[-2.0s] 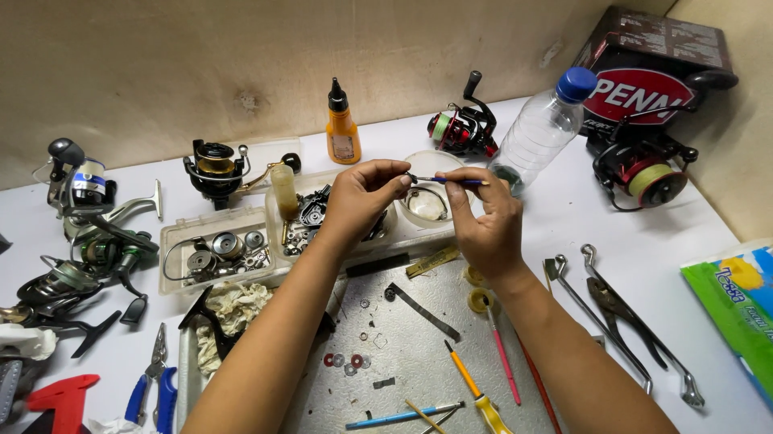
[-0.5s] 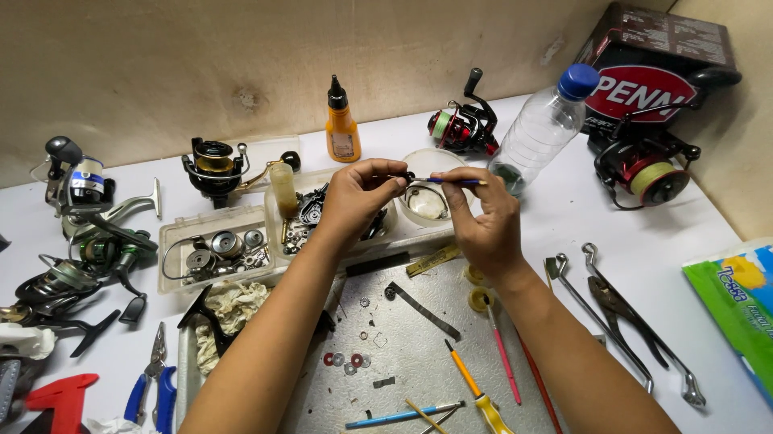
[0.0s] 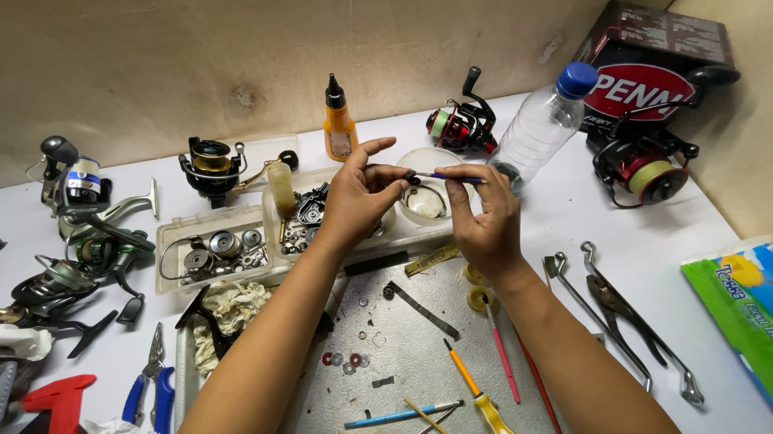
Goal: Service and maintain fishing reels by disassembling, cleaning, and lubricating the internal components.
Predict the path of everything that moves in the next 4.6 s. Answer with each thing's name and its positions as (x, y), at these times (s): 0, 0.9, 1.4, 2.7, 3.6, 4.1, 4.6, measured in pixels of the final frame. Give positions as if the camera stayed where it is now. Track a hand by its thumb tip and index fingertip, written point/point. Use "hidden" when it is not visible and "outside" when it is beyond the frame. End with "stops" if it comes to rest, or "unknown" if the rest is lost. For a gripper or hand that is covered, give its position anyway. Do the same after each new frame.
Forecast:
small black reel part: (412, 178) (334, 218) (355, 302) hidden (347, 305) (348, 308) (353, 293)
thin dark blue brush: (452, 177) (446, 218) stops
crumpled stained tissue: hidden outside outside (340, 319) (345, 319) (348, 314) (351, 303)
left hand: (404, 187)/(393, 141) (329, 230)/(322, 191) (351, 312)/(344, 275) (338, 321)/(337, 293) (353, 332)/(348, 313) (331, 335)/(333, 313) (333, 321)/(329, 291)
right hand: (450, 177)/(443, 177) (447, 187)/(452, 177) outside (343, 325)/(331, 287) (356, 309)/(355, 294) (362, 304)/(355, 292) (372, 296)/(366, 276)

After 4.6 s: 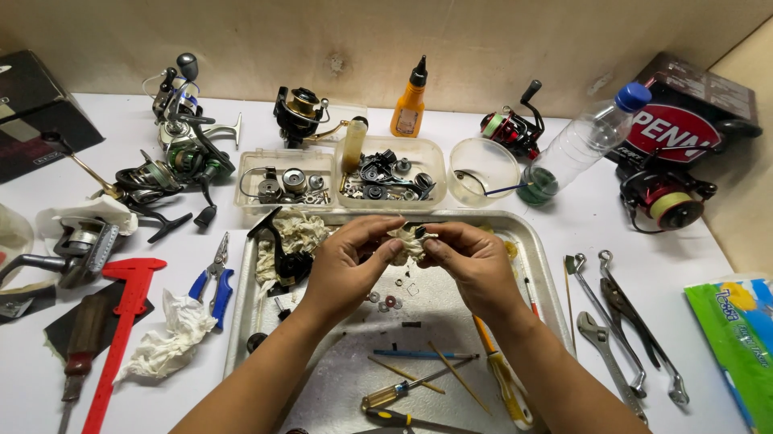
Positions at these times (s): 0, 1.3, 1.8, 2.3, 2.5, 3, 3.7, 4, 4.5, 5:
small black reel part: (418, 233) (405, 245) (421, 242) (411, 246) (415, 254) (413, 254) (416, 246) (415, 243) (417, 246) (387, 226)
crumpled stained tissue: (411, 244) (410, 245) (415, 259) (421, 246) (412, 258) (412, 273) (409, 270) (412, 270) (420, 272) (440, 249)
left hand: (405, 245)/(404, 221) (406, 255)/(399, 217) (415, 255)/(410, 216) (408, 249)/(402, 226) (410, 259)/(404, 224) (408, 254)/(402, 221) (411, 248)/(400, 226) (405, 242)/(398, 228) (415, 255)/(414, 231) (393, 242)/(388, 210)
right hand: (428, 243)/(425, 227) (414, 256)/(412, 238) (428, 241)/(427, 231) (436, 238)/(431, 226) (417, 259)/(418, 240) (414, 246)/(404, 239) (415, 251)/(411, 240) (418, 246)/(414, 240) (422, 245)/(416, 245) (455, 230)/(447, 219)

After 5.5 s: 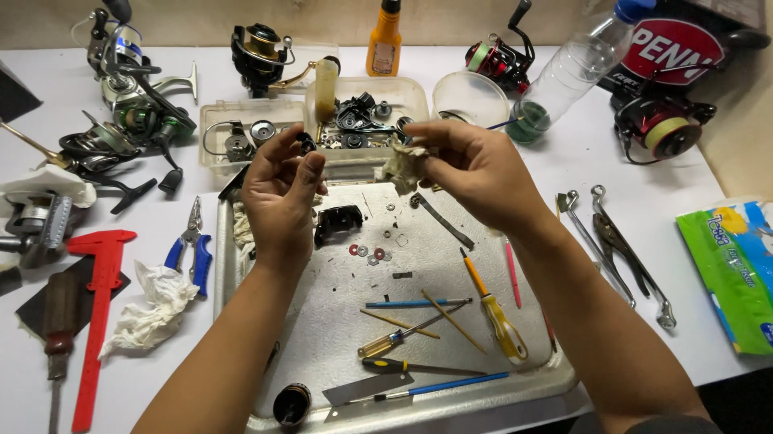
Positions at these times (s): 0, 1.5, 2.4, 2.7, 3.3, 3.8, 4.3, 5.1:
small black reel part: (306, 142) (374, 183) (388, 192) (387, 192) (385, 192) (384, 191) (389, 193) (392, 199)
crumpled stained tissue: (405, 165) (320, 169) stops
thin wooden stick: (453, 321) hidden (436, 161) (433, 168) (431, 182) (435, 183) (440, 177) (432, 186)
left hand: (316, 156)/(299, 131) (382, 199)/(376, 163) (394, 206)/(389, 179) (396, 209)/(389, 182) (395, 208)/(387, 184) (397, 207)/(385, 186) (399, 210)/(390, 182) (397, 211)/(396, 181)
right hand: (419, 167)/(402, 131) (465, 300)/(464, 307) (412, 190)/(415, 178) (407, 194)/(409, 183) (404, 195)/(406, 188) (405, 200)/(409, 188) (412, 194)/(415, 186) (406, 197)/(406, 195)

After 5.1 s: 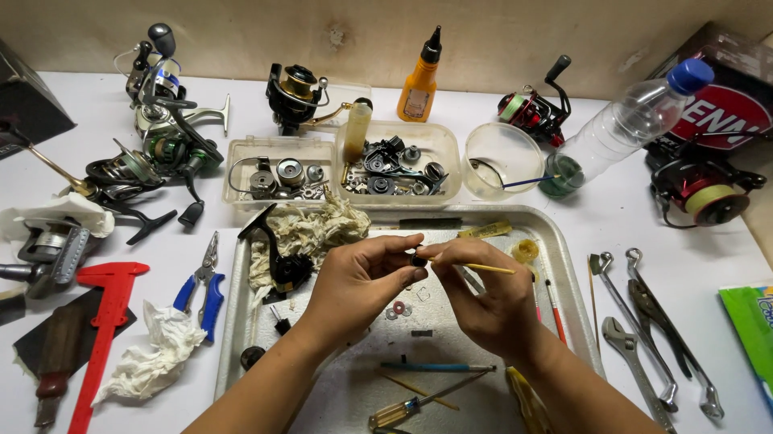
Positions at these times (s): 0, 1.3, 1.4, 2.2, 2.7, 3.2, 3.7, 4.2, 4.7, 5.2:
thin wooden stick: (471, 265) (479, 255) (476, 258) (482, 250) (477, 252) (478, 250) (479, 245) (481, 248) (480, 252) (485, 259)
left hand: (423, 274)/(423, 239) (422, 275)/(419, 239) (422, 276)/(419, 239) (421, 275)/(417, 239) (418, 272)/(414, 236) (416, 270)/(418, 237) (414, 268)/(416, 236) (418, 268)/(418, 236) (414, 262)/(413, 243) (412, 258)/(410, 243)

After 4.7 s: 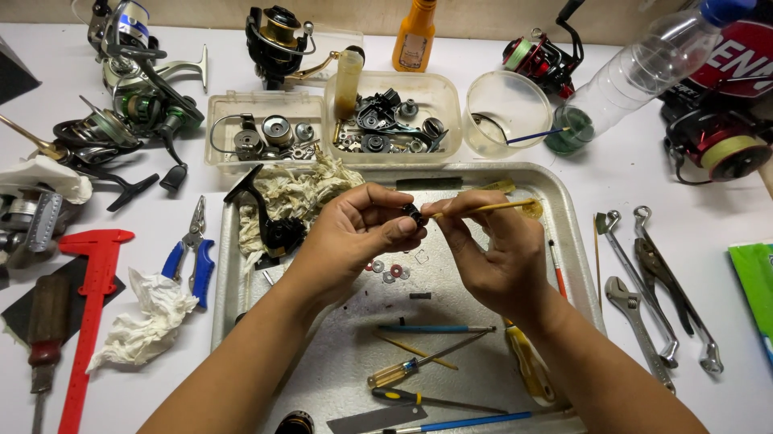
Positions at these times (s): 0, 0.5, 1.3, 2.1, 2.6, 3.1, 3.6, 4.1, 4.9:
small black reel part: (413, 215) (411, 216) (412, 217) (410, 212) (411, 213) (413, 211) (342, 152) (316, 143) (286, 136)
crumpled stained tissue: (337, 175) (337, 175) (337, 175) (337, 175) (337, 175) (337, 175) (337, 175) (337, 175) (323, 189)
thin wooden stick: (482, 209) (487, 215) (467, 238) (471, 219) (479, 216) (482, 215) (481, 191) (472, 245) (469, 305)
left hand: (411, 221)/(410, 202) (408, 217)/(407, 202) (412, 225)/(409, 210) (409, 214)/(409, 195) (405, 209)/(409, 197) (406, 208)/(408, 196) (331, 154)/(332, 142) (302, 143)/(302, 128) (272, 137)/(271, 118)
right hand: (438, 214)/(446, 214) (438, 217)/(444, 220) (429, 226)/(432, 235) (425, 217)/(431, 222) (434, 218)/(442, 221) (440, 217)/(445, 220) (463, 221)/(453, 211) (480, 287)/(470, 269) (356, 195)/(355, 181)

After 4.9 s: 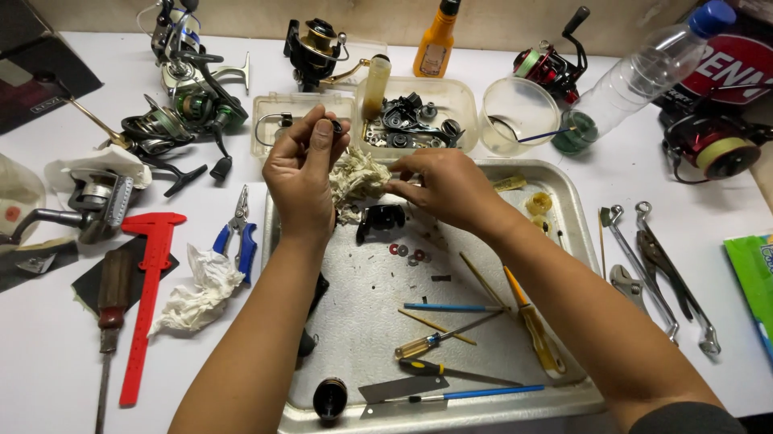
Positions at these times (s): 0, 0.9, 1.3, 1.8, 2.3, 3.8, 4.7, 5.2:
small black reel part: (336, 127) (421, 157) (449, 150) (441, 170) (433, 165) (453, 172) (460, 178) (467, 176)
crumpled stained tissue: (362, 176) (439, 166) (457, 170) (471, 191) (519, 201) (497, 212) (501, 221) (501, 221)
left hand: (325, 127)/(322, 111) (424, 158)/(420, 136) (444, 142)/(447, 132) (434, 159)/(442, 149) (427, 158)/(435, 146) (448, 168)/(457, 153) (464, 190)/(463, 163) (465, 195)/(463, 166)
right hand: (389, 182)/(388, 171) (452, 160)/(445, 144) (459, 162)/(452, 144) (471, 163)/(471, 163) (515, 151)/(519, 158) (469, 177)/(469, 170) (474, 174)/(470, 173) (479, 180)/(474, 176)

